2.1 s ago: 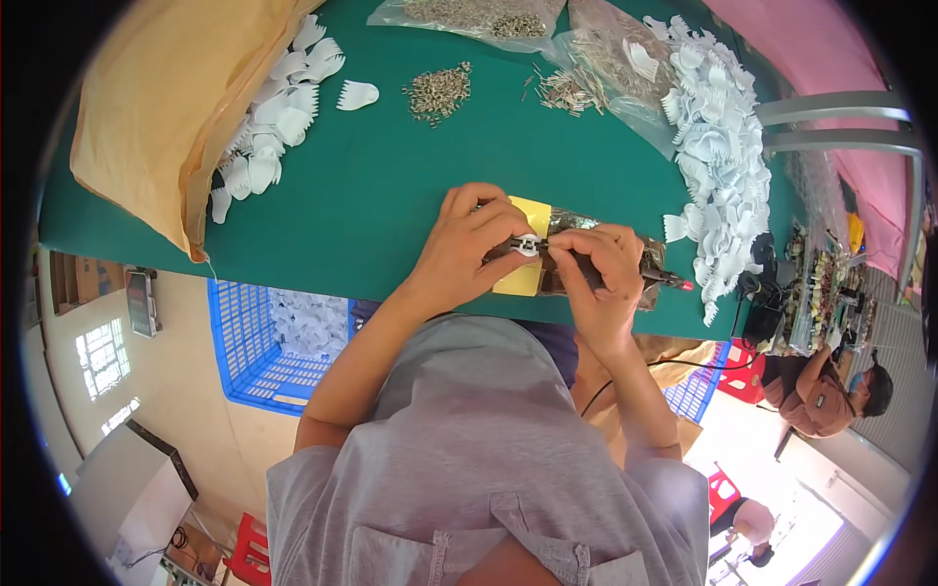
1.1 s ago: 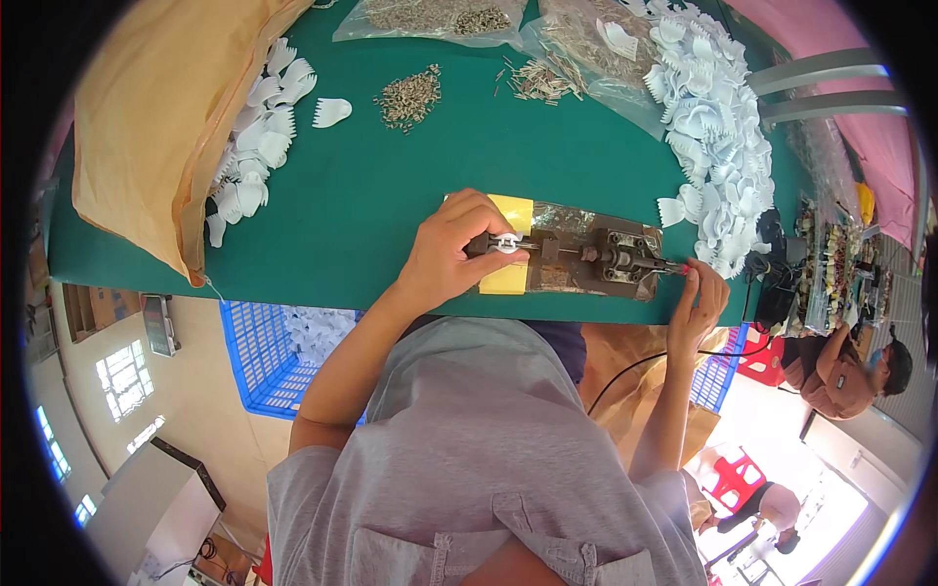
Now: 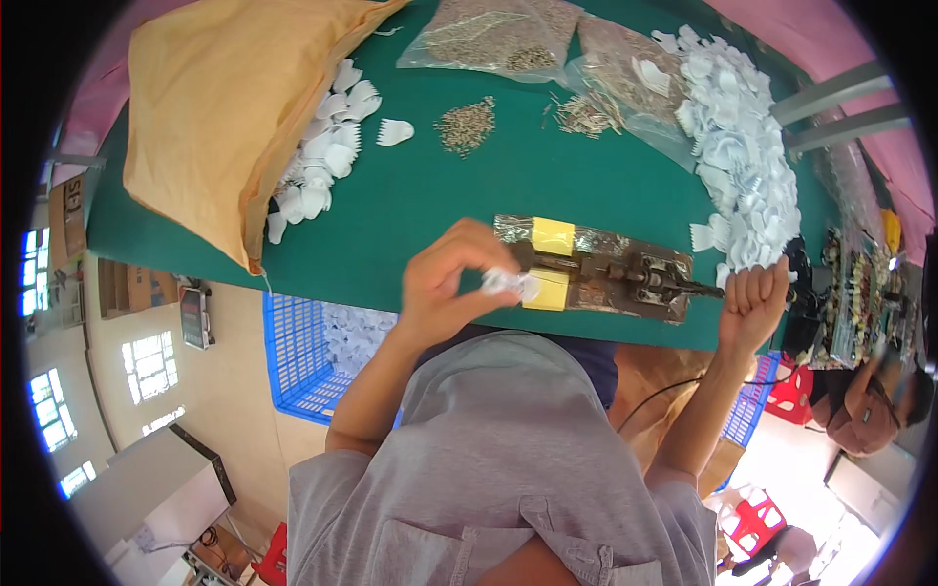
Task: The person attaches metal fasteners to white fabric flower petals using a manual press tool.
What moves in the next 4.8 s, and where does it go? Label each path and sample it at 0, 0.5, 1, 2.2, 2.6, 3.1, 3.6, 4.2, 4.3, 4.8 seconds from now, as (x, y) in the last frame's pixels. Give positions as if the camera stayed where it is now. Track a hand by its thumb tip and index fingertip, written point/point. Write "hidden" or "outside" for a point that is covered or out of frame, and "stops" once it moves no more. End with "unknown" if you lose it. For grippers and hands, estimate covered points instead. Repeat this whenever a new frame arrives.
white toothed petal piece: (394, 132) (397, 126) hidden (545, 272) (549, 268) stops
white toothed petal piece: (703, 236) (703, 236) (696, 238) (561, 243) (547, 253) stops
left hand: (516, 302)/(502, 280) (395, 146)/(394, 116) (540, 298)/(562, 293) (535, 274)/(526, 198) (538, 274)/(538, 197) (539, 275)/(542, 208) (551, 277)/(558, 250) stops
right hand: (787, 261)/(766, 301) (756, 263)/(740, 279) (699, 241)/(709, 223) (572, 247)/(565, 229) (560, 256)/(555, 243) (559, 271)/(566, 248) (601, 146)/(603, 140) (585, 160)/(594, 157) (580, 197)/(585, 191) (575, 259)/(575, 242)

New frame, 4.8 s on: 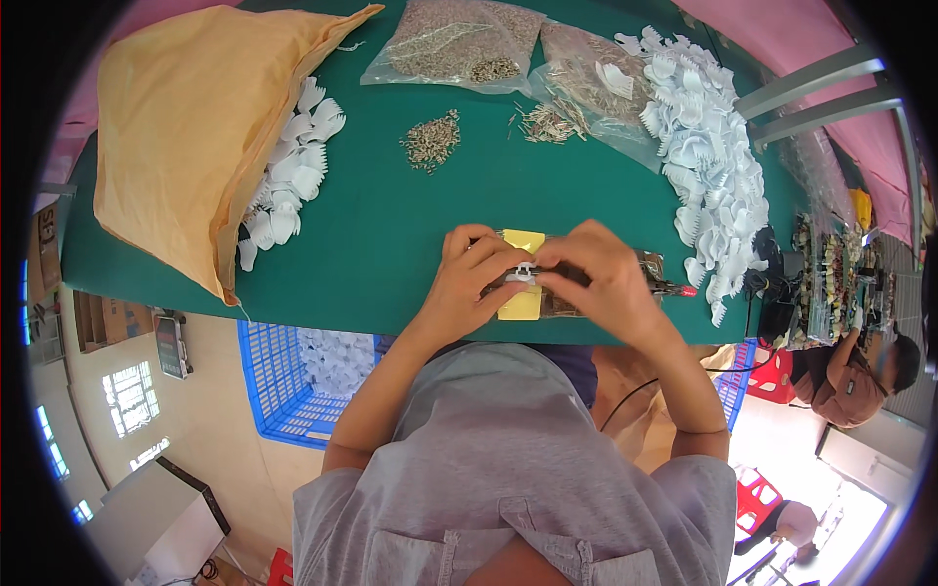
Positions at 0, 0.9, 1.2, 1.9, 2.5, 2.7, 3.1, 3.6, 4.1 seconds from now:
red-handled press lever: (686, 292) (686, 292) (686, 292) (686, 292) (686, 292) (686, 292) (700, 294) (719, 297) (676, 278)
right hand: (547, 270)/(546, 253) (493, 155)/(491, 149) (515, 171)/(510, 158) (538, 270)/(537, 266) (532, 274)/(539, 269) (531, 270)/(537, 254) (650, 255)/(645, 246) (756, 259)/(722, 273) (706, 233)/(699, 270)

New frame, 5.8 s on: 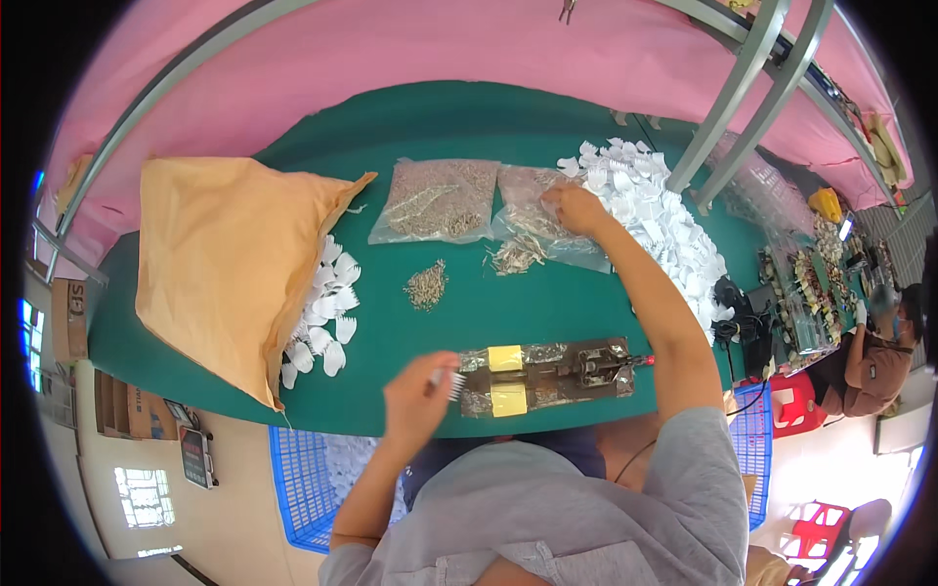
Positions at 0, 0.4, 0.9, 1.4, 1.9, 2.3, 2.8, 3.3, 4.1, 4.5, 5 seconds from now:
white toothed petal piece: (451, 384) (468, 382) (486, 380) (504, 378) (501, 376) (504, 379) stops
white toothed petal piece: (554, 198) (500, 326) (503, 360) (501, 367) stops
left hand: (437, 372)/(440, 356) (492, 400)/(502, 387) (498, 397)/(505, 385) (496, 387)/(487, 343) (498, 385)/(495, 341) (505, 388)/(502, 366) (506, 386)/(502, 366) stops
right hand: (564, 205)/(550, 196) (508, 326)/(498, 316) (510, 362)/(502, 352) (514, 363)/(505, 349) (513, 382)/(510, 361) (546, 285)/(550, 282) (524, 284)/(530, 277) (524, 371)/(520, 360) (455, 271)/(456, 265) (516, 355)/(514, 354) (515, 368)/(516, 367)

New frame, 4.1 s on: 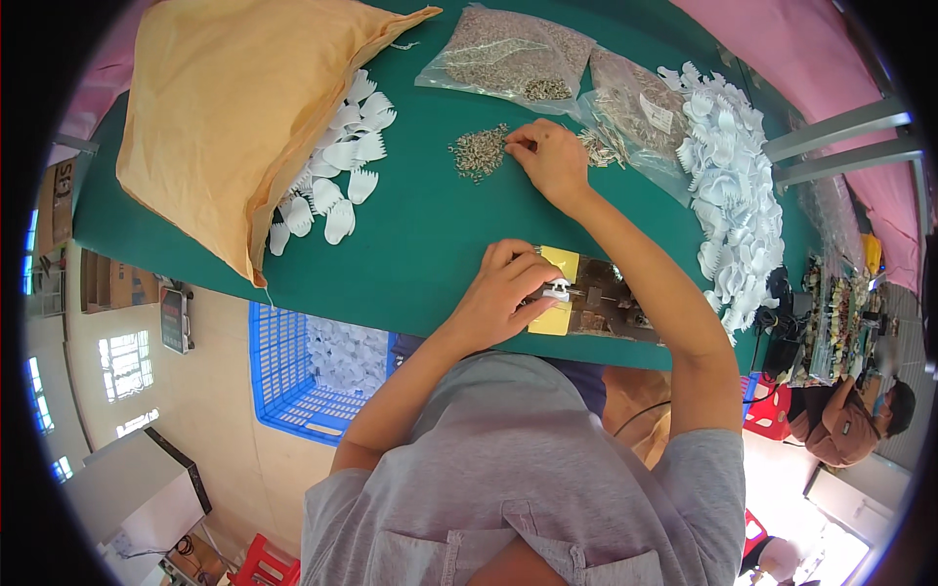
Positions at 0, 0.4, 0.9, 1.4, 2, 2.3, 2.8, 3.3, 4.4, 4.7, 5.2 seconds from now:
red-handled press lever: (703, 317) (703, 317) (703, 317) (703, 317) (700, 314) (726, 322) (719, 318) (706, 315) stops
white toothed petal piece: hidden hidden hidden hidden hidden hidden hidden hidden (709, 249) (602, 254) (545, 277)
left hand: (552, 305)/(556, 278) (556, 301)/(551, 276) (555, 302)/(550, 277) (556, 301)/(551, 276) (558, 295)/(546, 278) (557, 296)/(545, 283) (552, 295)/(545, 281) (364, 297)/(352, 268) (540, 309)/(558, 294) (531, 299)/(549, 286) (534, 294)/(544, 230)
right hand: (512, 145)/(514, 139) (573, 270)/(570, 268) (568, 285)/(568, 283) (561, 288)/(568, 268) (703, 307)/(702, 306) (736, 295)/(731, 313) (765, 283)/(747, 317) (752, 284)/(743, 305) (702, 252)/(701, 236) (609, 251)/(615, 234) (557, 278)/(552, 267)

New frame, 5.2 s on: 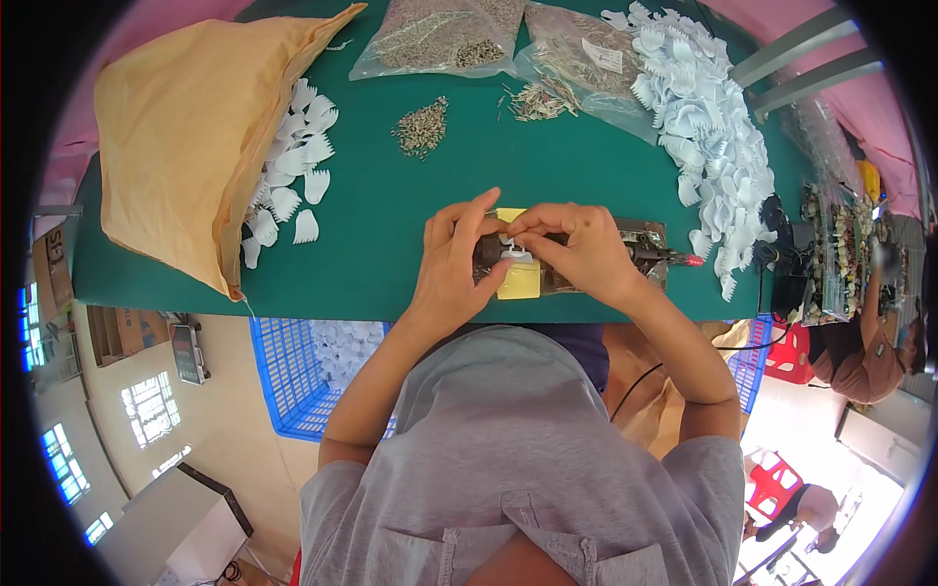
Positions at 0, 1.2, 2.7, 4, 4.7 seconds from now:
left hand: (503, 261)/(495, 193) (520, 266)/(514, 233) (517, 265)/(515, 240) (525, 270)/(519, 242) (527, 268)/(516, 242)
right hand: (522, 241)/(516, 231) (584, 144)/(579, 136) (564, 199)/(559, 185) (450, 139)/(456, 133) (534, 246)/(535, 240)

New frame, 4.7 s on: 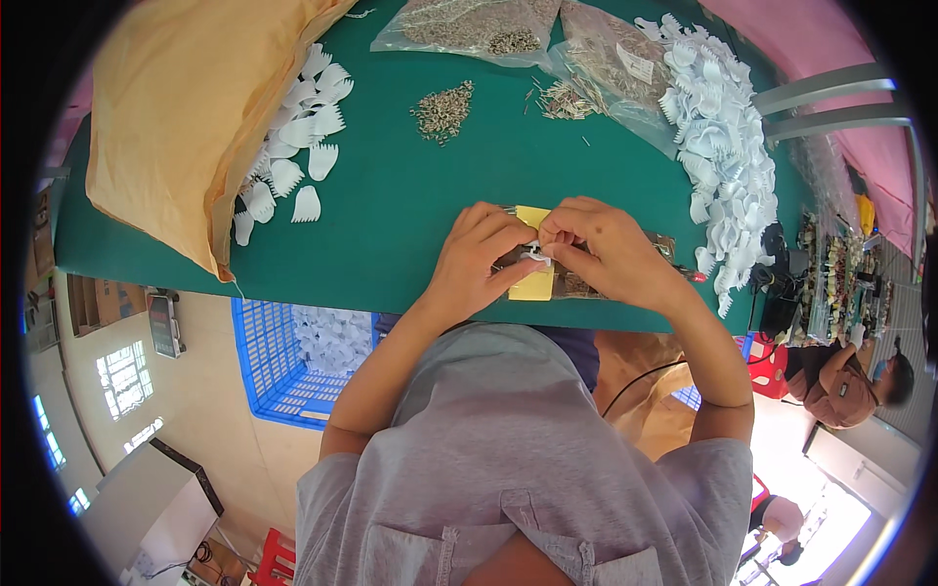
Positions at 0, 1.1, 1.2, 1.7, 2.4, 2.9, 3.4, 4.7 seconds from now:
white toothed petal piece: (538, 258) (536, 257) (536, 257) (532, 256) (522, 253) (515, 257) (495, 244) (503, 251)
white toothed petal piece: (536, 248) (534, 246) (533, 245) (532, 247) (523, 244) (515, 247) (496, 236) (503, 241)
left hand: (539, 269)/(531, 242) (540, 266)/(532, 242) (541, 264)/(533, 243) (544, 265)/(528, 247) (537, 262)/(525, 245) (529, 265)/(516, 245) (507, 251)/(496, 233) (517, 257)/(505, 240)
right hand: (551, 249)/(552, 243) (546, 250)/(548, 238) (549, 251)/(549, 238) (708, 256)/(700, 261) (720, 230)/(714, 269) (756, 230)/(743, 265) (723, 255)/(707, 257) (569, 178)/(570, 169)

